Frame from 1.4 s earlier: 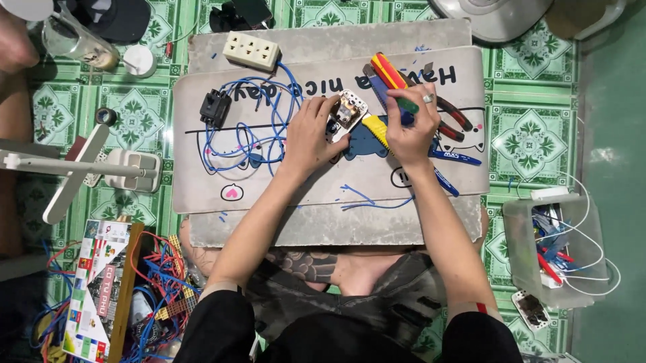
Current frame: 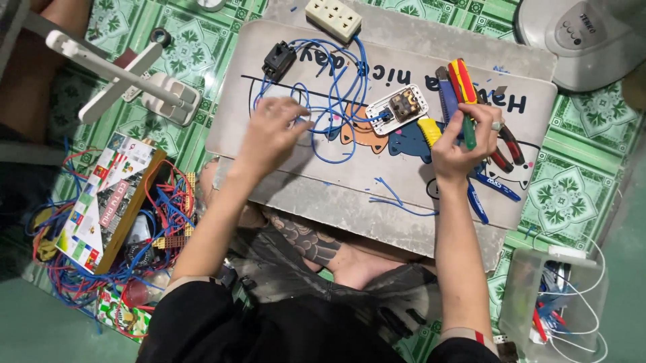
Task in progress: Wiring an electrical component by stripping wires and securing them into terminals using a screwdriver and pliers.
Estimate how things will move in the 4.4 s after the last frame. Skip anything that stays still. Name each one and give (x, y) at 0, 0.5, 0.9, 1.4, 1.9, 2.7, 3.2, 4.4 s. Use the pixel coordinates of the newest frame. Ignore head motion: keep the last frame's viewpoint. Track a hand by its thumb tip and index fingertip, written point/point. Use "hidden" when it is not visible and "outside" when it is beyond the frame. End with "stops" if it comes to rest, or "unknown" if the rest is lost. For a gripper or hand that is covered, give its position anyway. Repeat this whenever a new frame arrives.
white electrical socket with blue wires: (397, 109) (397, 109) (406, 109) (408, 107) (400, 87) (397, 86) (396, 85) (397, 80)
green-handled screwdriver: (468, 129) (465, 132) (466, 130) (469, 119) (452, 131) (438, 133) (436, 135) (423, 128)
left hand: (303, 118)/(312, 121) (340, 79)/(342, 79) (397, 101)/(401, 100) (399, 130)/(407, 90) (404, 107)/(393, 72) (405, 112)/(387, 77) (405, 112)/(385, 79) (398, 100)/(384, 70)
right hand: (461, 108)/(460, 105) (457, 114)/(457, 110) (460, 110)/(457, 107) (457, 104)/(461, 106) (437, 115)/(439, 120) (423, 119)/(431, 126) (419, 123)/(429, 129) (411, 123)/(411, 112)

